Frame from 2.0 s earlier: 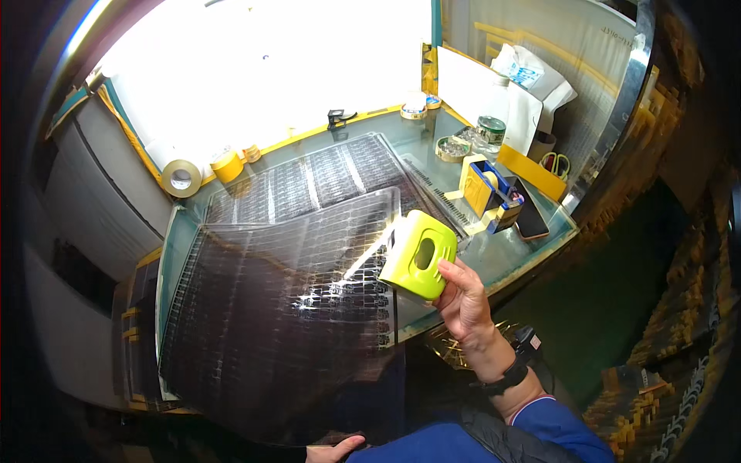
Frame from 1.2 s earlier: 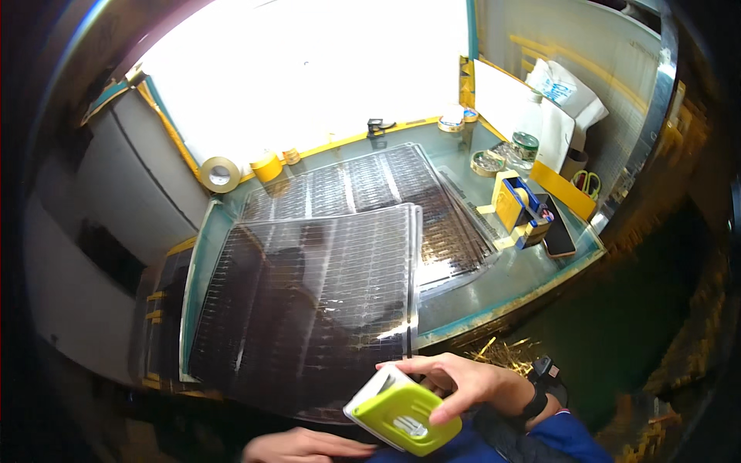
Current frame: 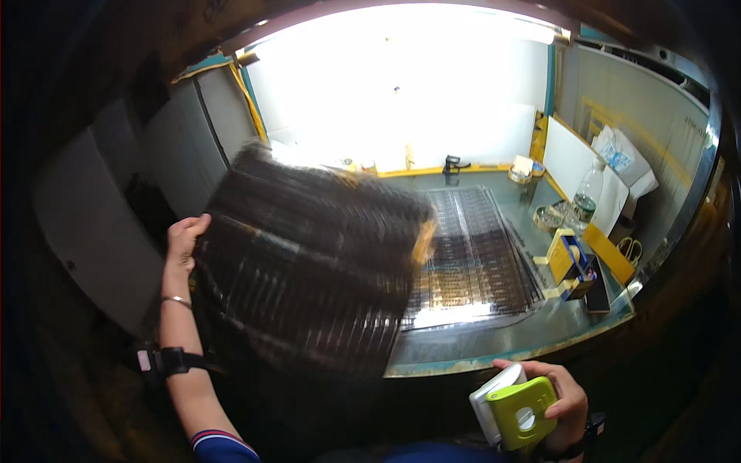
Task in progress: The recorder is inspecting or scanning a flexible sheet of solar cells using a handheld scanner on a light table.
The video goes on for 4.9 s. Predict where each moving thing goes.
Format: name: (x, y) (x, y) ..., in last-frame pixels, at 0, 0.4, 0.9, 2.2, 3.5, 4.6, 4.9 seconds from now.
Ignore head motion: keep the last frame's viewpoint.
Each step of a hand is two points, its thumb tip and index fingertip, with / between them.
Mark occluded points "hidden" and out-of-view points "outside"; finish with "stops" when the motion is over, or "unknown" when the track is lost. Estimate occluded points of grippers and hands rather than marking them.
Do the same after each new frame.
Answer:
lime green hole punch: (515, 409) (480, 411) (454, 422) (492, 352) (497, 340) (493, 322) (498, 275)
dark fine-patterned film sheets: (310, 264) (339, 306) (353, 311) (372, 306) (370, 311) (363, 320) (355, 326)
left hand: (208, 215)/(209, 224) (259, 350)/(256, 346) (390, 411)/(391, 408) (417, 378)/(420, 371) (411, 403)/(416, 400) (406, 427)/(410, 423) (390, 442)/(389, 441)
right hand: (552, 412)/(507, 368) (508, 410)/(470, 382) (481, 424)/(441, 387) (519, 353)/(497, 341) (524, 341)/(504, 327) (515, 324)/(502, 311) (524, 280)/(506, 268)

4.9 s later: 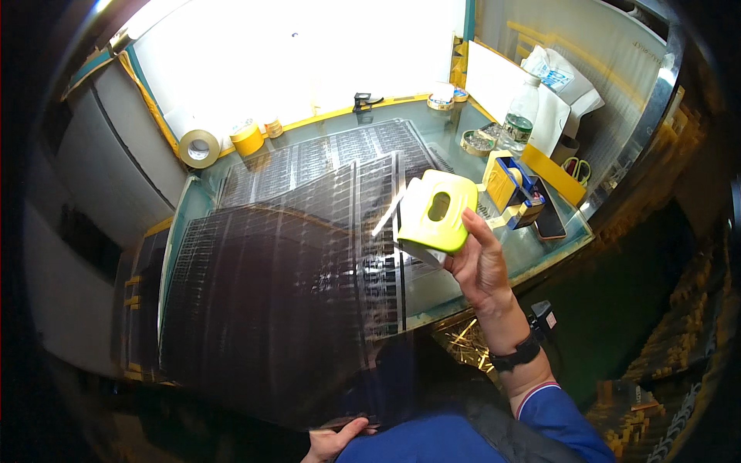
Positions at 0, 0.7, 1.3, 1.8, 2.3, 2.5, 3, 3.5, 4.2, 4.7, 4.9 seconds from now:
lime green hole punch: (437, 212) (453, 155) (453, 177) (441, 235) (432, 237) (467, 232) (414, 392) (444, 361) (434, 311) (431, 313) (433, 317)
dark fine-patterned film sheets: (287, 299) (293, 300) (291, 299) (293, 299) (291, 301) (281, 298) (272, 286) (280, 276) stops
left hand: (361, 420)/(361, 419) (354, 435)/(355, 428) (352, 433)/(350, 427) (357, 433)/(353, 428) (355, 430)/(352, 425) (356, 419)/(353, 408) (365, 386)/(363, 369) (360, 362)/(355, 349) (370, 348)/(364, 336) (372, 347)/(370, 336) (373, 353)/(369, 341)
right hand: (469, 214)/(445, 202) (491, 156)/(458, 155) (485, 182)/(459, 170) (475, 239)/(448, 224) (463, 244)/(446, 234) (494, 242)/(478, 228) (445, 388)/(394, 359) (481, 360)/(437, 322) (464, 310)/(437, 298) (461, 313)/(438, 300) (464, 316)/(440, 301)

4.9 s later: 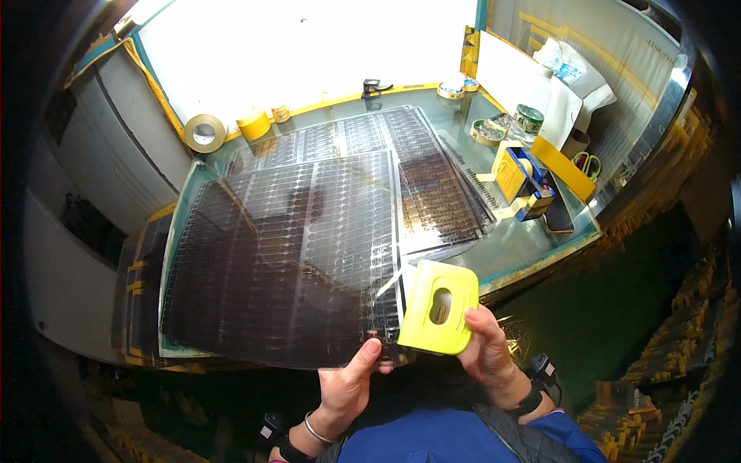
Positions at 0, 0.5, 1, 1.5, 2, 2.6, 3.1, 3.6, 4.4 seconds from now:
lime green hole punch: (438, 307) (444, 250) (442, 256) (460, 193) (476, 138) (474, 144) (451, 226) (442, 229) (479, 355)
dark fine-patterned film sheets: (287, 260) (294, 274) (295, 276) (294, 278) (300, 279) (300, 281) (295, 284) (294, 288) (280, 283)
left hand: (375, 342)/(371, 329) (381, 381)/(376, 367) (383, 382)/(378, 370) (376, 406)/(368, 398) (368, 417)/(366, 408) (366, 420)/(365, 409) (366, 413)/(364, 406) (370, 414)/(368, 406) (177, 357)/(186, 342)
right hand: (470, 308)/(445, 291) (479, 251)/(450, 240) (473, 258)/(450, 246) (496, 197)/(469, 182) (514, 142)/(484, 136) (508, 152)/(483, 144) (487, 232)/(460, 216) (473, 239)/(455, 222) (508, 333)/(462, 314)

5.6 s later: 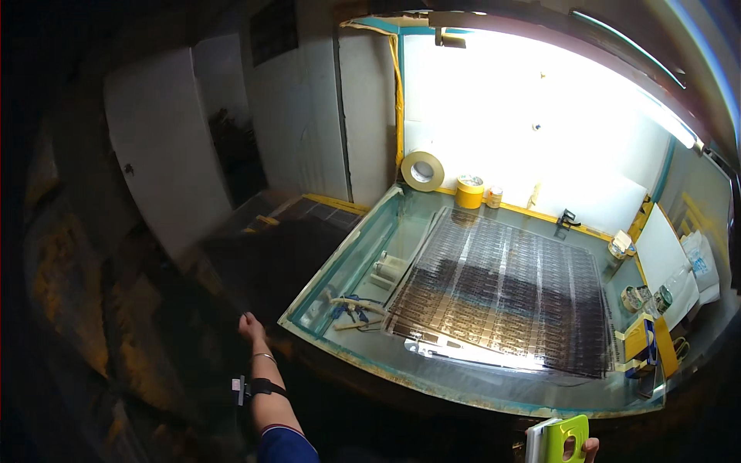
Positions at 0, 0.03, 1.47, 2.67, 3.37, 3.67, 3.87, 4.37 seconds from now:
lime green hole punch: (558, 442) (557, 442) (588, 462) (581, 447) (561, 460) (555, 461) (555, 461) (590, 415)
dark film sheets with wide stripes: (500, 292) (500, 292) (500, 292) (500, 315) (482, 326) (479, 323) (479, 319) (486, 322)
left hand: (256, 307)/(254, 305) (262, 311)/(256, 309) (514, 380)/(528, 371) (519, 452)/(528, 444) (485, 422)/(489, 394) (502, 436)/(504, 448) (508, 418)/(511, 424) (535, 413)/(536, 411)
right hand: (585, 439)/(561, 435) (584, 440)/(560, 435) (616, 462)/(597, 434) (608, 445)/(587, 428) (589, 458)/(560, 438) (585, 461)/(550, 439) (585, 460)/(555, 437) (608, 422)/(596, 409)

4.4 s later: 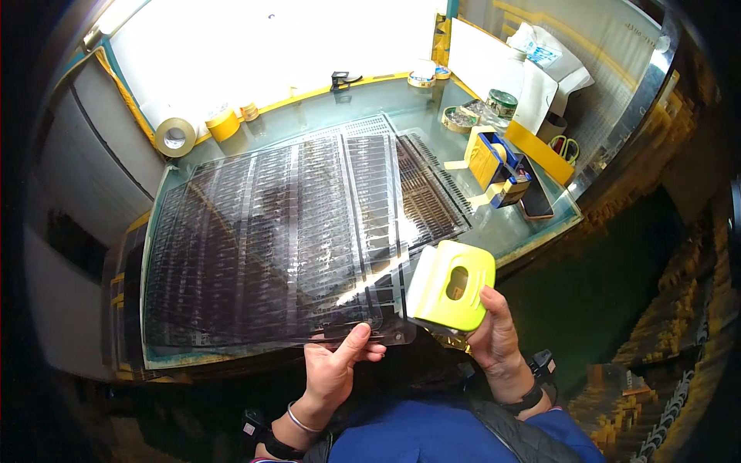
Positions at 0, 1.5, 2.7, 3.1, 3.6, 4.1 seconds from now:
lime green hole punch: (452, 287) (450, 271) (453, 214) (482, 137) (476, 137) (471, 173)
dark film sheets with wide stripes: (278, 245) (288, 261) (279, 274) stops
left hand: (361, 327)/(366, 322) (370, 366)/(375, 363) (366, 402)/(367, 396) (349, 419)/(351, 409) stops
right hand: (483, 288)/(458, 273) (479, 272)/(453, 259) (487, 219)/(460, 204) (521, 143)/(490, 138) (512, 141)/(486, 136) (504, 179)/(478, 163)

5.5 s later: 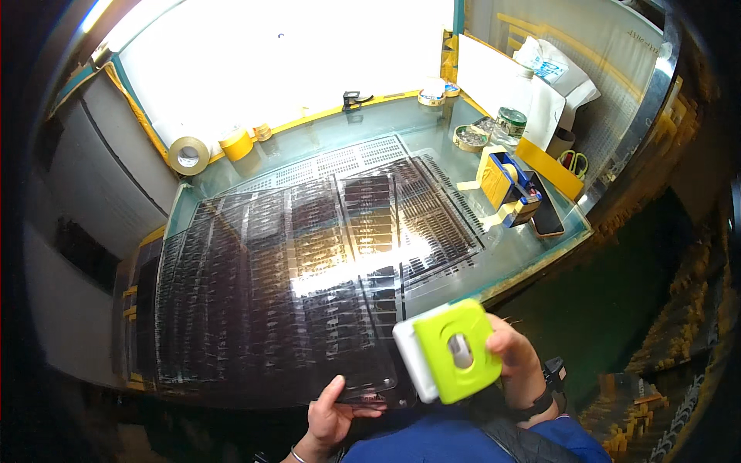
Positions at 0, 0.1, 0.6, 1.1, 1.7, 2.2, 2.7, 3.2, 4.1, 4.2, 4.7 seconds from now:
lime green hole punch: (449, 351) (433, 372) (433, 395) (449, 308) (443, 312) (450, 289) (447, 274) (443, 259) (482, 159) (487, 154) (484, 150)
dark film sheets with wide stripes: (278, 295) (280, 295) (290, 283) (280, 277) (282, 278) (291, 286) (291, 294) (294, 294) (301, 290) stops
left hand: (351, 386)/(371, 380) (355, 386)/(356, 376) (369, 373)/(368, 357) (349, 354)/(344, 340) (357, 357)/(351, 343) (363, 385)/(357, 368) (367, 400)/(362, 384) (367, 399)/(361, 380) (360, 426)/(359, 419) (361, 427)/(357, 420) (356, 427)/(350, 421)
right hand: (491, 345)/(443, 320) (473, 370)/(424, 335) (464, 403)/(415, 352) (479, 311)/(458, 290) (475, 314)/(444, 304) (483, 291)/(453, 275) unknown

